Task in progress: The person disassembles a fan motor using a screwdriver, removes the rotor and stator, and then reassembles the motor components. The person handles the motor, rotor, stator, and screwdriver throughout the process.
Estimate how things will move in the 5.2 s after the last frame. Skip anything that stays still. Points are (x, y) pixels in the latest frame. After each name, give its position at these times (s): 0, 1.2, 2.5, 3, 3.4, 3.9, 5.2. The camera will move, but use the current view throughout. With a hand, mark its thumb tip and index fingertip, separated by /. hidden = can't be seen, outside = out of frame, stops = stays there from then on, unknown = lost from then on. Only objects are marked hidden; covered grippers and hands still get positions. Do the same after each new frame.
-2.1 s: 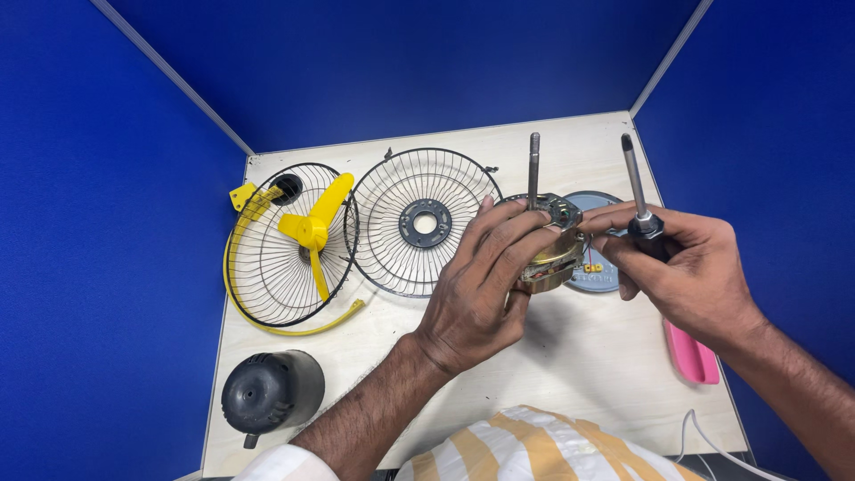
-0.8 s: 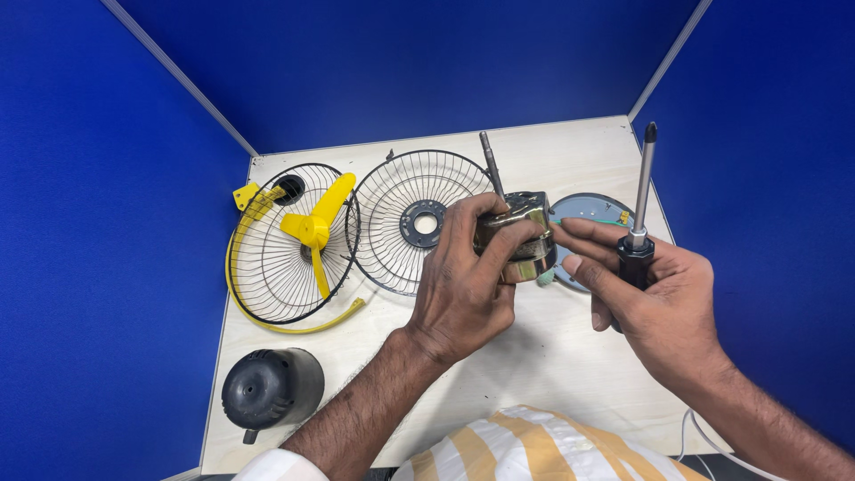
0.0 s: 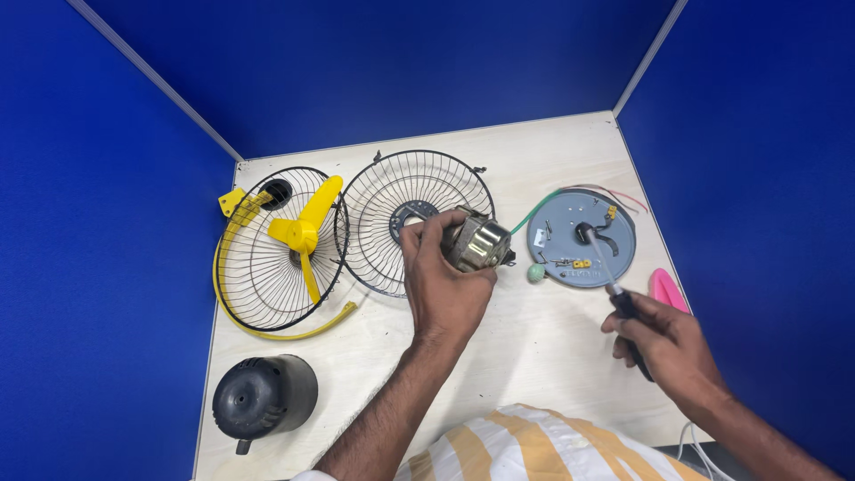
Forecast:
metal fan motor with wires: (476, 242) (474, 249) (506, 256) (519, 262) stops
black-handled screwdriver: (620, 302) (592, 282) (599, 290) (582, 286) (598, 298) (605, 301) (609, 308)
small motor screw: hidden (551, 239) (518, 221) (501, 215) (516, 226) (521, 230) (524, 240)
left hand: (486, 271)/(463, 220) (488, 284)/(457, 226) (515, 271)/(479, 233) (527, 278)/(496, 236) (528, 277)/(497, 232) (526, 279)/(494, 229) (525, 288)/(498, 228)
right hand: (618, 322)/(609, 315) (602, 300)/(608, 277) (634, 316)/(612, 280) (615, 309)/(589, 273) (627, 320)/(608, 286) (642, 321)/(621, 293) (648, 324)/(622, 302)

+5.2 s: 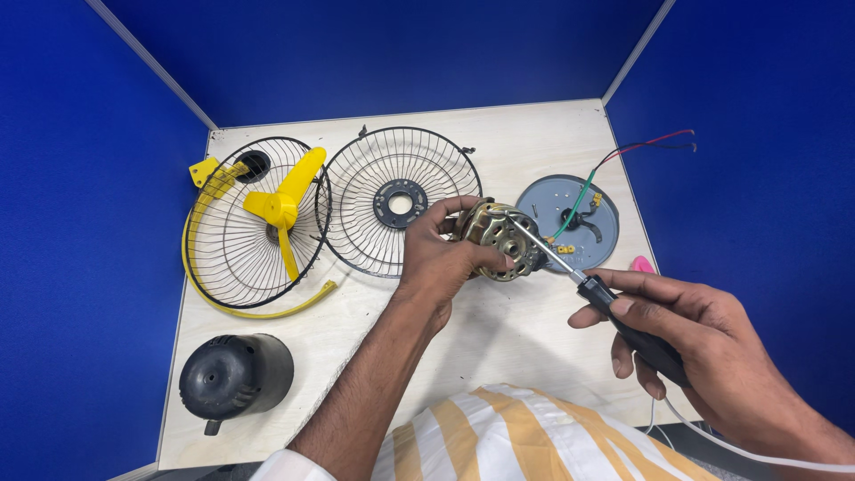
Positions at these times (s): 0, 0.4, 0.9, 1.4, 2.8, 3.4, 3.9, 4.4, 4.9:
metal fan motor with wires: (498, 240) (499, 241) (504, 244) (505, 244) (520, 251) stops
left hand: (509, 266)/(483, 206) (508, 269)/(483, 207) (511, 270)/(486, 209) (511, 271)/(488, 209) (496, 210)/(514, 222) (497, 210)/(507, 221) (500, 213)/(487, 217) (499, 211)/(491, 217) (513, 261)/(498, 212)
right hand: (626, 304)/(602, 282) (624, 307)/(603, 284) (620, 306)/(597, 282) (620, 307)/(596, 283) (622, 316)/(598, 281) (629, 317)/(606, 277) (607, 324)/(599, 278) (621, 312)/(608, 276) (631, 305)/(617, 280)

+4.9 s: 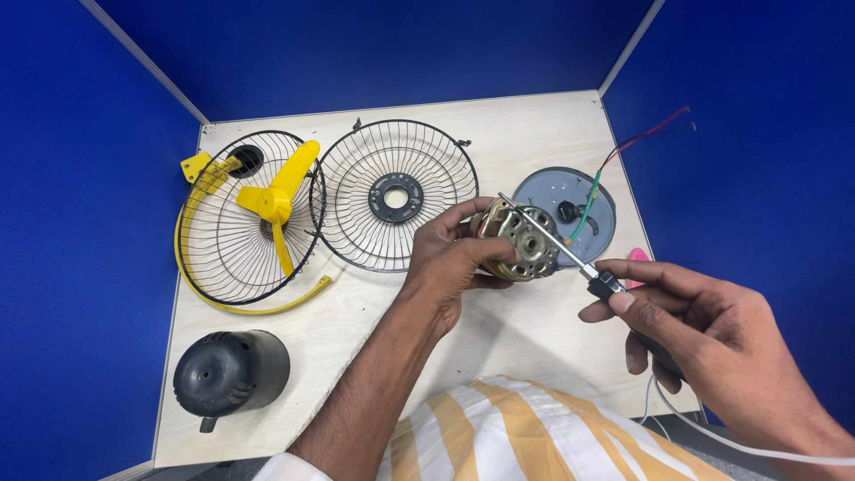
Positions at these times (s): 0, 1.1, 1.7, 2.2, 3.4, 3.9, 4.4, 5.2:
metal fan motor with wires: (516, 242) (490, 238) (491, 235) (490, 236) (492, 229) (490, 227) stops
black-handled screwdriver: (601, 282) (598, 288) (586, 286) (585, 284) (584, 286) (583, 284) (586, 279) (578, 282)
small motor screw: (504, 198) (514, 223) (510, 218) (506, 218) (511, 214) stops
left hand: (511, 257)/(496, 208) (502, 267)/(486, 206) (502, 266)/(485, 204) (500, 267)/(484, 205) (499, 255)/(481, 197) (489, 254)/(481, 191) (493, 257)/(484, 196) (496, 250)/(481, 188)
right hand: (629, 300)/(615, 275) (621, 301)/(609, 281) (610, 301)/(604, 302) (617, 298)/(600, 298) (589, 306)/(592, 319) (605, 309)/(596, 312) (593, 311)/(603, 285) (583, 311)/(596, 292)

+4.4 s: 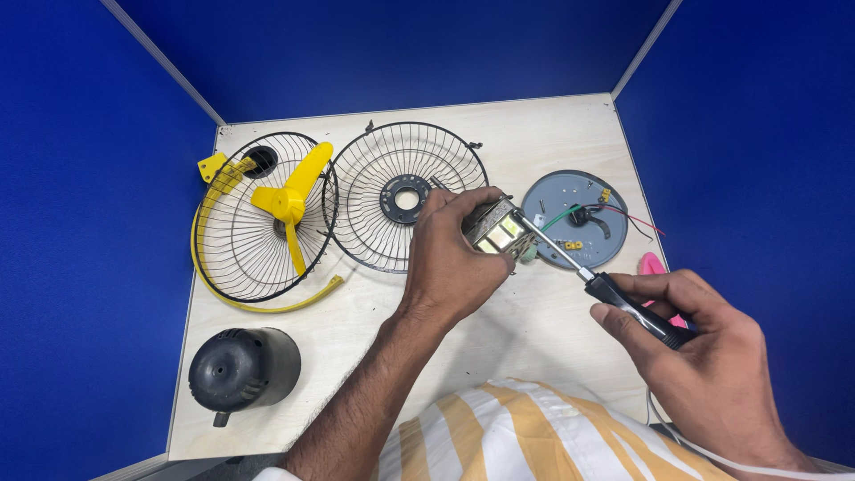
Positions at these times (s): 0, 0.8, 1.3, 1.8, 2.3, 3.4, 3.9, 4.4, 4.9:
metal fan motor with wires: (498, 230) (499, 226) (490, 229) (487, 231) (487, 228) (480, 231) stops
black-handled screwdriver: (597, 285) (589, 287) (586, 285) (579, 285) (575, 287) (571, 283) (568, 283) (564, 282) (560, 284)
small motor screw: (518, 215) (520, 211) (510, 216) (509, 217) (507, 216) (498, 215) (493, 214) stops
left hand: (503, 260)/(494, 198) (506, 253)/(492, 191) (494, 254)/(485, 198) (489, 253)/(482, 197) (487, 254)/(482, 196) (485, 256)/(474, 200) stops
right hand: (604, 317)/(615, 291) (594, 317)/(607, 297) (598, 329)/(611, 299) (584, 327)/(605, 294) (591, 303)/(585, 301) (587, 322)/(602, 287) (597, 308)/(595, 287) (607, 301)/(590, 288) (607, 305)/(588, 299)

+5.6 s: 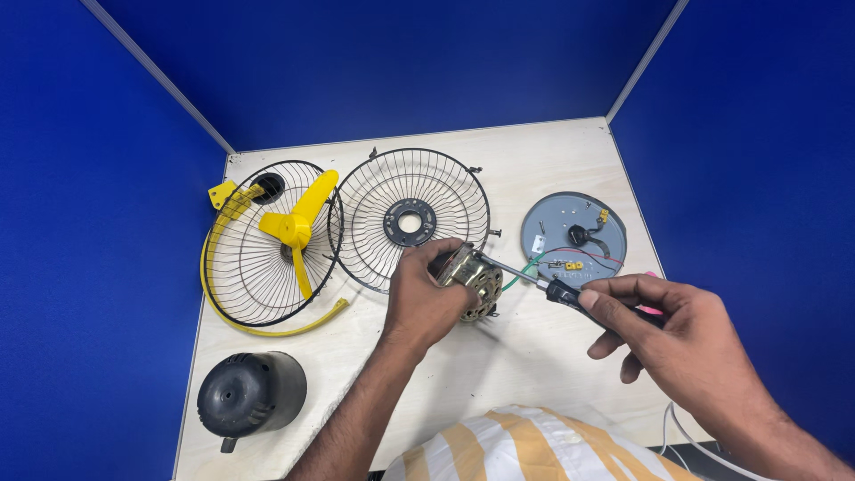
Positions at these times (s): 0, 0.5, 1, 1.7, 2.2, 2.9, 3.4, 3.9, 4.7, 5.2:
black-handled screwdriver: (557, 290) (543, 292) (539, 289) (535, 294) stops
right hand: (593, 306)/(595, 305) (567, 327)/(573, 300) (562, 313)/(571, 295) (558, 327)/(568, 296) (566, 328)/(577, 304) (573, 330)/(578, 297) (567, 352)/(574, 311) (571, 362)/(583, 326) (588, 316)/(585, 312) (593, 313)/(590, 306)

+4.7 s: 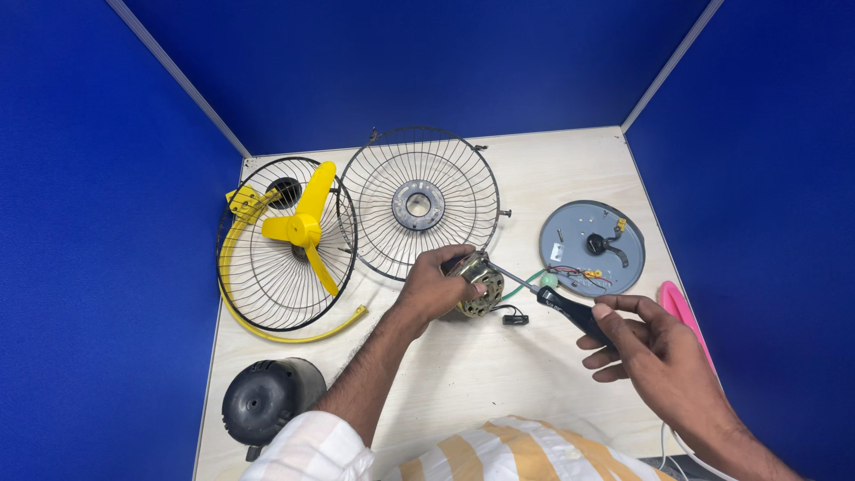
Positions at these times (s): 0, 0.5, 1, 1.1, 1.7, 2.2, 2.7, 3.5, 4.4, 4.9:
metal fan motor with wires: (474, 283) (474, 284) (473, 282) (474, 282) (473, 281) (474, 281) (475, 280) (475, 273) (439, 237) (473, 251)
black-handled screwdriver: (548, 295) (548, 297) (548, 295) (547, 298) (546, 302) (544, 301) (547, 301) (553, 295) (613, 272) (614, 304)
left hand: (483, 292)/(472, 253) (483, 293)/(472, 254) (483, 291)/(473, 250) (483, 290)/(470, 248) (484, 290)/(473, 251) (484, 289)/(474, 250) (485, 290)/(467, 246) (484, 283)/(456, 240) (438, 251)/(443, 248) (484, 249)/(459, 217)
right hand: (603, 314)/(600, 312) (608, 312)/(605, 306) (607, 318)/(600, 304) (594, 327)/(608, 308) (579, 357)/(588, 322) (579, 345)/(585, 311) (579, 333)/(588, 322) (587, 327)/(598, 315) (625, 318)/(606, 294) (623, 321)/(606, 326)

